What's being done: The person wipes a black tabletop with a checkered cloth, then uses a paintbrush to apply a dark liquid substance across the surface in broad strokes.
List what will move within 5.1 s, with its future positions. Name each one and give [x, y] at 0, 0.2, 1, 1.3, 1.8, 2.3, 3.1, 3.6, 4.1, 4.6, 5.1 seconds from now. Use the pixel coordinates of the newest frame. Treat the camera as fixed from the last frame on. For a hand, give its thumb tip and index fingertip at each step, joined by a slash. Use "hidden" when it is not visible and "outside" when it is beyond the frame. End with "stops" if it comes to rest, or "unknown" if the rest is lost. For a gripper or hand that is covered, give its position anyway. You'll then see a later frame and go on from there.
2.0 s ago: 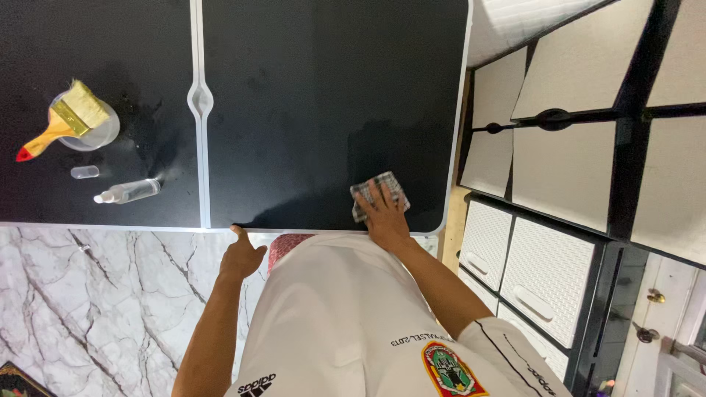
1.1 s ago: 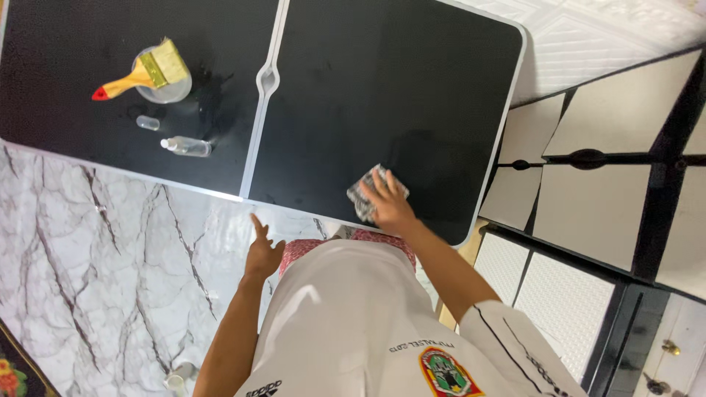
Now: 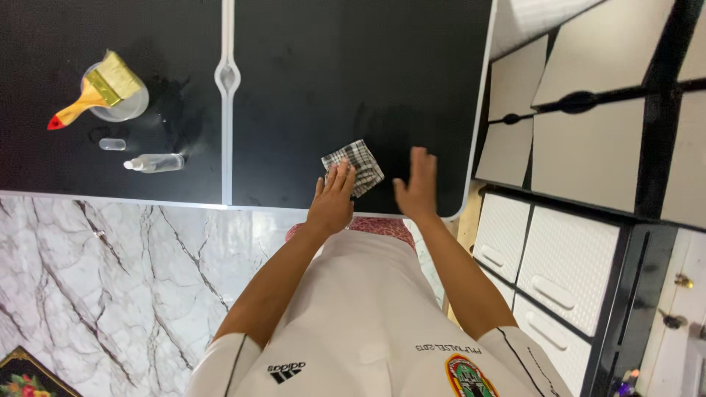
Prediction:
folded checkered cloth: [353, 169] [354, 170] [400, 198] [380, 194] [370, 198] [365, 191] [437, 195] [450, 141] [347, 132] [335, 201] [432, 200]
left hand: [350, 203]/[351, 170] [351, 208]/[354, 170] [405, 220]/[407, 188] [389, 218]/[387, 185] [380, 224]/[372, 188] [375, 215]/[369, 185] [442, 221]/[449, 190] [458, 163]/[459, 130] [372, 150]/[348, 121] [362, 221]/[337, 190] [438, 235]/[442, 197]
right hand: [397, 183]/[418, 149] [437, 207]/[466, 182] [444, 211]/[459, 176] [441, 214]/[460, 173] [437, 214]/[454, 173] [439, 212]/[454, 174] [444, 217]/[458, 175] [446, 227]/[459, 182] [443, 224]/[459, 177] [436, 218]/[456, 170] [445, 222]/[453, 174]

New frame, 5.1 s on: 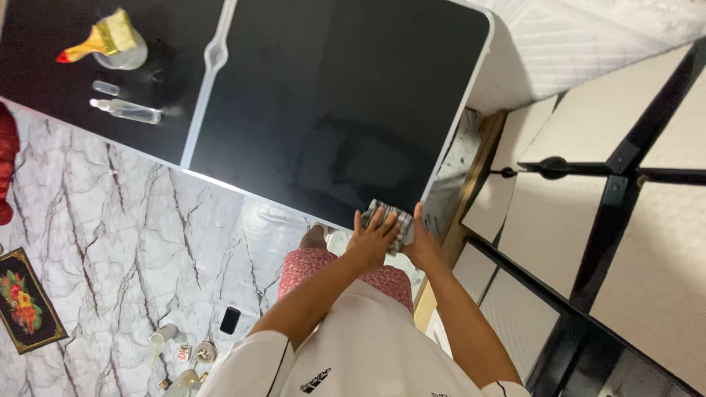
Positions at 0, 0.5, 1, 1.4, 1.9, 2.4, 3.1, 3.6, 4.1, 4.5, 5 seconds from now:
folded checkered cloth: [387, 225] [374, 163] [406, 189] [310, 173] [305, 199] [312, 146] [349, 223] [314, 183] [319, 166] [346, 153] [387, 164]
left hand: [383, 261]/[398, 224] [381, 185]/[379, 150] [422, 218]/[416, 179] [341, 189]/[315, 160] [324, 213]/[312, 188] [326, 163]/[318, 136] [363, 244]/[357, 214] [330, 194]/[312, 174] [335, 172]/[320, 153] [354, 172]/[350, 146] [393, 179]/[392, 147]
right hand: [400, 250]/[421, 204] [390, 251]/[425, 205] [387, 251]/[409, 218] [392, 248]/[425, 202] [394, 250]/[426, 203] [399, 253]/[430, 205] stops

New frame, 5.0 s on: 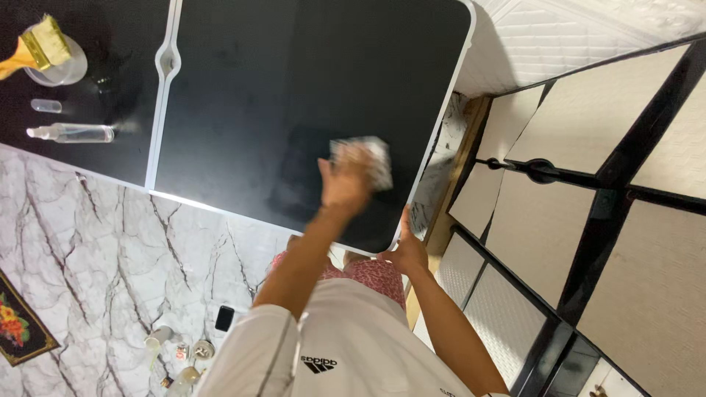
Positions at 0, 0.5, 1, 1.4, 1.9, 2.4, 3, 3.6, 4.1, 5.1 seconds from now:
folded checkered cloth: [361, 164] [405, 147] [359, 234] [270, 212] [275, 172] [274, 183] [291, 185] [336, 224] [350, 224] [324, 180]
left hand: [368, 179]/[364, 146] [408, 167]/[421, 142] [355, 254]/[371, 231] [281, 230]/[277, 203] [288, 188]/[285, 161] [290, 210]/[284, 176] [310, 207]/[298, 175] [338, 237]/[340, 211] [344, 255]/[359, 222] [334, 204]/[331, 170]
right hand: [380, 258]/[411, 205] [378, 260]/[409, 208] [378, 246]/[406, 206] [376, 248]/[405, 205] [369, 258]/[410, 213] [367, 261]/[407, 216] [370, 258]/[411, 214] [365, 259]/[409, 214] [366, 258]/[409, 215] [360, 259]/[409, 213]

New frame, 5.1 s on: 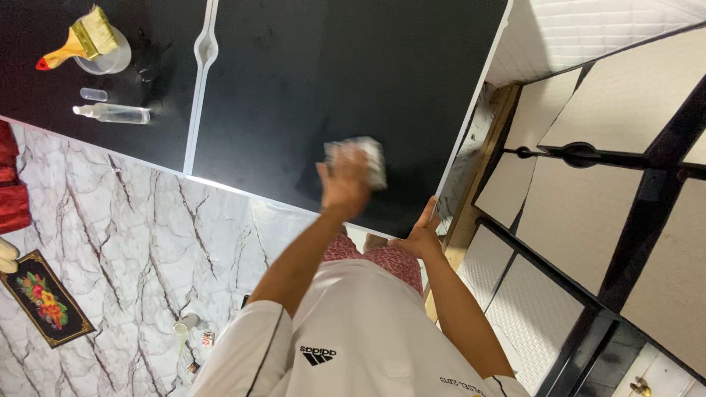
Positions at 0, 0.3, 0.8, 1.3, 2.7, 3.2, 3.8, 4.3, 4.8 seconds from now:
folded checkered cloth: [356, 164] [358, 161] [379, 181] [374, 199] [410, 134] [395, 214] [330, 208] [289, 191] [317, 148]
left hand: [366, 189]/[364, 155] [362, 181]/[362, 148] [382, 205]/[388, 175] [374, 221]/[388, 194] [420, 160]/[422, 126] [387, 233]/[407, 212] [332, 235]/[337, 198] [288, 212]/[294, 179] [311, 172]/[329, 137]
right hand: [389, 245]/[441, 198] [390, 246]/[442, 199] [392, 250]/[439, 200] [386, 243]/[437, 202] [396, 244]/[447, 208] [397, 246]/[449, 208] [394, 242]/[443, 203] [393, 238]/[445, 200] [397, 253]/[445, 224]

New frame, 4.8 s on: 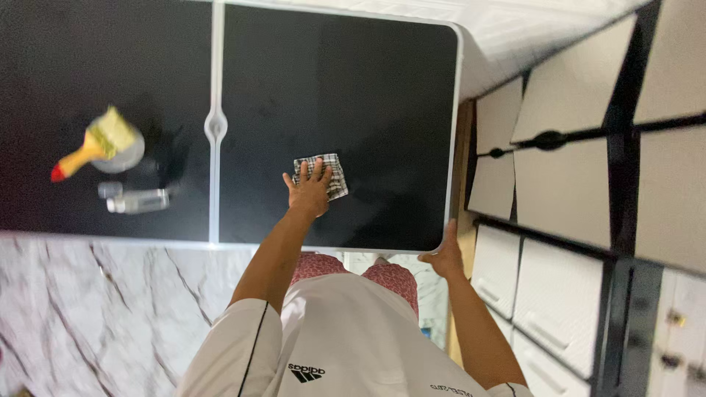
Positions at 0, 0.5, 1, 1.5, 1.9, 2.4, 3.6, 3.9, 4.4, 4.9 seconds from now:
folded checkered cloth: [321, 178] [350, 205] [355, 213] [435, 211] [366, 211] [417, 166] [392, 183] [361, 190] [372, 131] [343, 201]
left hand: [321, 200]/[329, 166] [335, 225]/[347, 197] [274, 241]/[276, 206] [272, 242]/[277, 208] [285, 246]/[267, 211] [305, 256]/[308, 228] [314, 253]/[303, 227] [316, 256]/[305, 227] [320, 257]/[310, 227] [320, 256]/[312, 227]
right hand: [417, 257]/[453, 216] [380, 244]/[405, 228] [331, 228]/[347, 207] [413, 215]/[432, 197] [340, 234]/[350, 202] [389, 179]/[398, 154] [378, 205]/[371, 184] [351, 213]/[338, 195] [360, 153]/[351, 125] [351, 227]/[329, 213]

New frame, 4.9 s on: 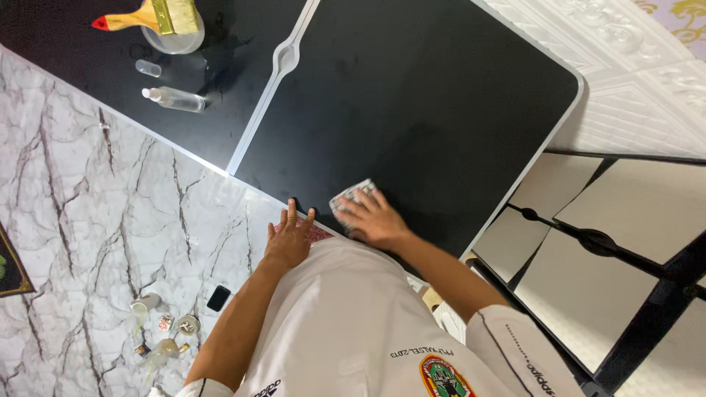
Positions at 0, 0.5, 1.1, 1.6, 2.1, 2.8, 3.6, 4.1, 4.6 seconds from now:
folded checkered cloth: [356, 205] [375, 175] [408, 144] [408, 122] [359, 195] [396, 182] [439, 165] [444, 196] [403, 254]
right hand: [350, 233]/[337, 209] [368, 211]/[362, 180] [384, 179]/[394, 141] [397, 153]/[394, 136] [356, 217]/[341, 195] [386, 209]/[377, 187] [417, 184]/[418, 158] [428, 218]/[427, 194] [395, 279]/[385, 258]

